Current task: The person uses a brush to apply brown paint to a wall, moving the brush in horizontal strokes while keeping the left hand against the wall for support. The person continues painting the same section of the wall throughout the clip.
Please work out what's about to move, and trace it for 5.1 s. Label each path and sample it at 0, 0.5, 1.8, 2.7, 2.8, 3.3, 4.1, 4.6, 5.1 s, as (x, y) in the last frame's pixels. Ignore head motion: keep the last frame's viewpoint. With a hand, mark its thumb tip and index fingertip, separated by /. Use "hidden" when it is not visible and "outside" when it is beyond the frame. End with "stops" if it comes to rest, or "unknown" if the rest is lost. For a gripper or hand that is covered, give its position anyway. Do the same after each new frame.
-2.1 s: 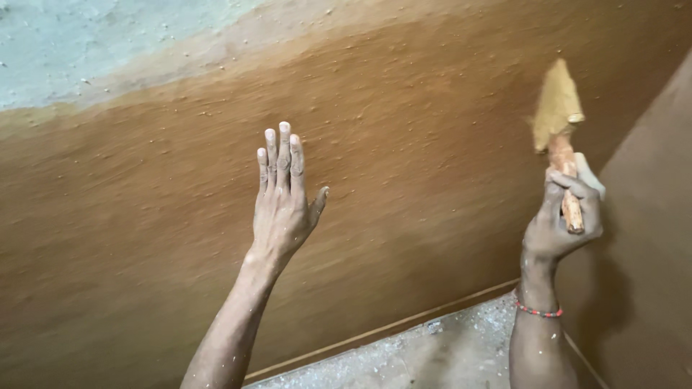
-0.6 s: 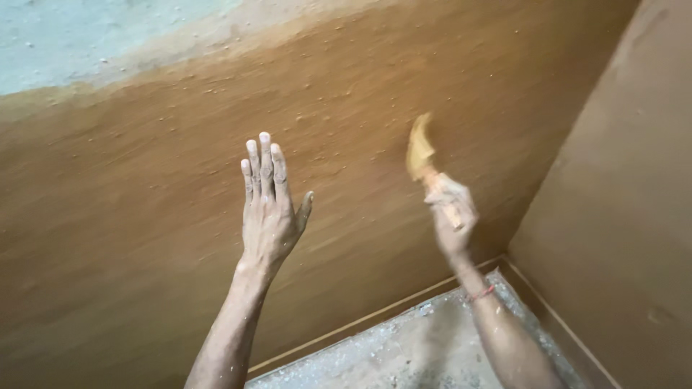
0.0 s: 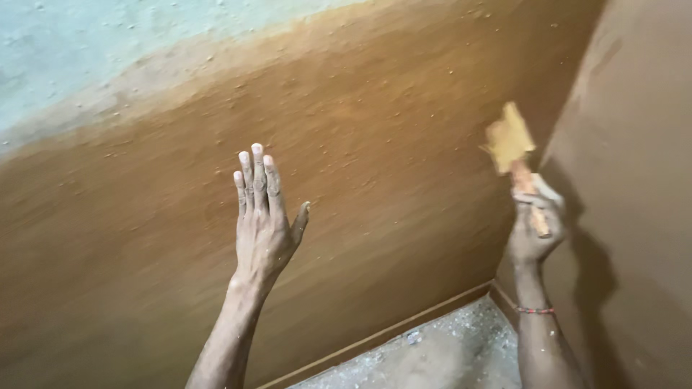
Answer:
wide paintbrush with wooden handle: (517, 160) (424, 180) (404, 127) (286, 174) (325, 157) (438, 148) (472, 162) (409, 171) (486, 160)
left hand: (306, 207)/(264, 157) (343, 189)/(309, 138) (294, 184)/(244, 136) (255, 198)/(215, 168) (255, 202)/(213, 170) (263, 210)/(220, 171) (256, 214)/(211, 177) (281, 207)/(248, 163) (330, 187)/(305, 139)
right hand: (521, 195)/(521, 196) (442, 217)/(442, 218) (433, 162)/(433, 161) (322, 206)/(320, 205) (355, 186)/(353, 186) (447, 179)/(449, 175) (489, 191)/(493, 187) (414, 197)/(422, 183) (490, 192)/(490, 186)

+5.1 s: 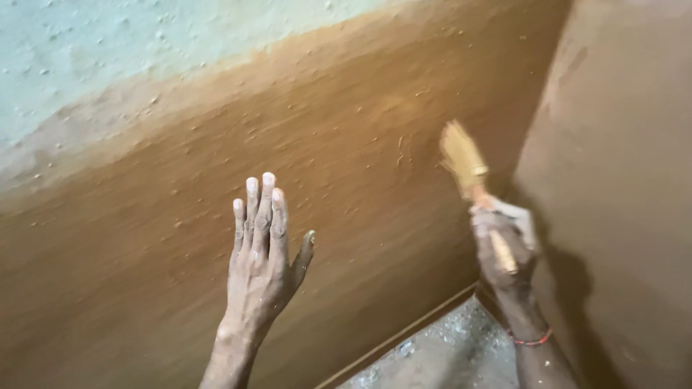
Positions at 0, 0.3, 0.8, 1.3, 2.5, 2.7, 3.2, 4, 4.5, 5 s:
wide paintbrush with wooden handle: (475, 187) (549, 132) (393, 229) (585, 96) (554, 66) (444, 132) (616, 33) (366, 193) (586, 65) (368, 198)
left hand: (309, 234)/(276, 190) (344, 216)/(322, 167) (366, 203)/(353, 150) (361, 198)/(344, 145) (359, 190)/(341, 137) (365, 188)/(349, 135) (362, 194)/(342, 141) (316, 213)/(297, 172) (321, 216)/(292, 171) (312, 217)/(284, 175)
right hand: (481, 220)/(482, 215) (543, 154)/(546, 147) (424, 263)/(412, 257) (586, 123)/(587, 117) (560, 87)/(558, 83) (466, 165)/(465, 158) (629, 63)/(635, 57) (397, 221)/(393, 216) (592, 94)/(598, 87) (393, 232)/(394, 226)

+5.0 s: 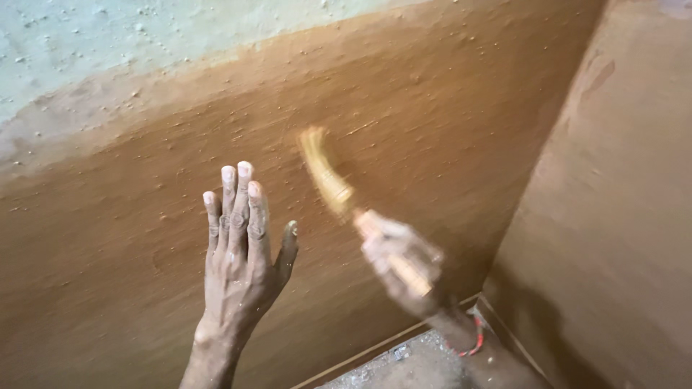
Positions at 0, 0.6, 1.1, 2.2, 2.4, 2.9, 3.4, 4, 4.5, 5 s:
wide paintbrush with wooden handle: (351, 211) (597, 117) (384, 218) (425, 225) (416, 244) (537, 139) (361, 240) (433, 159) (277, 248) (396, 131)
left hand: (290, 226)/(253, 184) (326, 221)/(297, 180) (334, 220)/(307, 174) (349, 214)/(329, 169) (338, 218)/(316, 171) (302, 232)/(265, 187) (279, 241)/(230, 200) (215, 256)/(147, 222) (162, 273)/(56, 249) (131, 283)/(20, 259)
right hand: (374, 248)/(375, 242) (602, 147)/(605, 139) (406, 255)/(402, 245) (437, 253)/(433, 250) (447, 276)/(444, 269) (546, 170)/(545, 162) (420, 268)/(416, 265) (446, 198)/(441, 191) (317, 316)/(312, 297) (406, 164)/(408, 161)

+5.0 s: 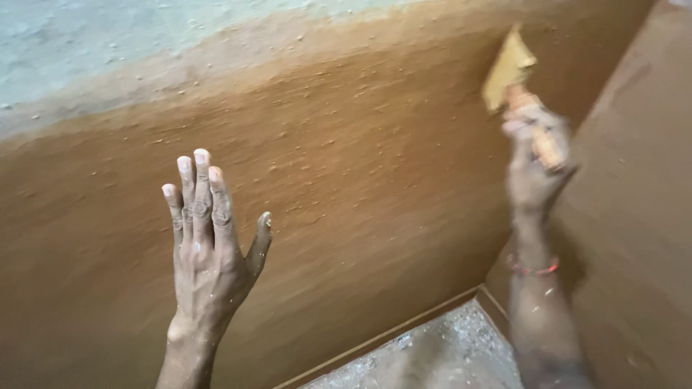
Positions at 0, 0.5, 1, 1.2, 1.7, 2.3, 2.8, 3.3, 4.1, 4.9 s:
wide paintbrush with wooden handle: (515, 90) (326, 218) (584, 121) (538, 123) (342, 242) (566, 149) (324, 278) (455, 201) (391, 219) (189, 302)
left hand: (264, 217)/(212, 170) (249, 252)/(194, 224) (335, 221)/(313, 169) (329, 225)/(308, 172) (272, 238)/(233, 191) (318, 228)/(292, 176) (286, 234)/(248, 183) (182, 262)/(105, 221) (108, 285)/outside (93, 310)/outside
right hand: (520, 119)/(522, 117) (387, 254)/(377, 246) (591, 153)/(593, 149) (543, 154)/(547, 151) (382, 279)/(376, 276) (569, 172)/(572, 163) (348, 311)/(342, 305) (460, 235)/(461, 228) (411, 272)/(411, 266) (236, 343)/(227, 333)

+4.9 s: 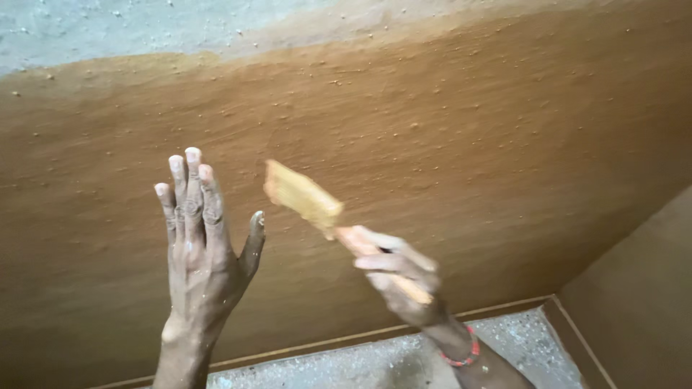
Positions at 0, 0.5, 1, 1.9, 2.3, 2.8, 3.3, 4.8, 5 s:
wide paintbrush with wooden handle: (334, 226) (570, 116) (167, 233) (67, 212) (299, 213) (430, 172) (141, 267) (28, 242) (138, 217)
left hand: (258, 216)/(201, 168) (231, 194)/(172, 141) (110, 210)/(15, 173) (24, 251)/outside (88, 265)/outside (130, 254)/(36, 214) (56, 243)/outside outside outside
right hand: (372, 270)/(362, 260) (570, 157)/(574, 148) (194, 292)/(190, 279) (95, 284)/(86, 262) (305, 272)/(312, 255) (430, 207)/(434, 201) (162, 317)/(156, 307) (60, 277)/(53, 267) (159, 247)/(161, 237)

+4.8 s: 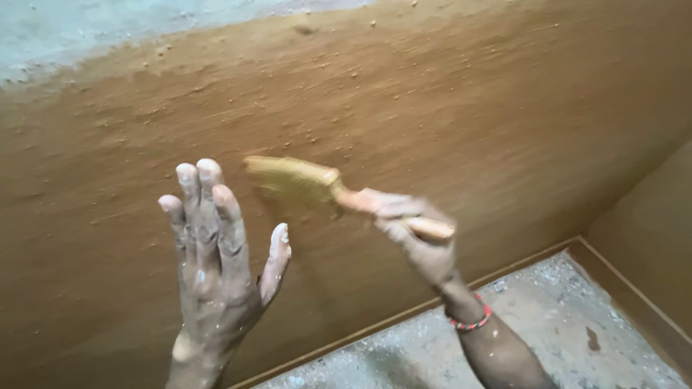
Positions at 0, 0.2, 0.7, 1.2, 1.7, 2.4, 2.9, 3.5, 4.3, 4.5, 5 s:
wide paintbrush with wooden handle: (338, 196) (422, 161) (631, 134) (351, 261) (483, 188) (493, 199) (442, 224) (525, 204) (353, 241) (462, 226) (358, 226)
left hand: (279, 228)/(216, 188) (297, 223)/(244, 177) (351, 210)/(324, 155) (356, 220)/(328, 168) (375, 204)/(365, 147) (415, 194)/(415, 135) (394, 205)/(387, 150) (312, 215)/(282, 159) (182, 251)/(103, 202) (178, 251)/(96, 202) (196, 247)/(110, 200)
right hand: (386, 224)/(384, 213) (466, 183)/(468, 173) (637, 162)/(647, 163) (385, 291)/(384, 283) (510, 214)/(510, 210) (498, 237)/(494, 228) (466, 255)/(461, 250) (524, 234)/(529, 232) (376, 286)/(374, 281) (476, 261)/(475, 260) (373, 276)/(370, 270)

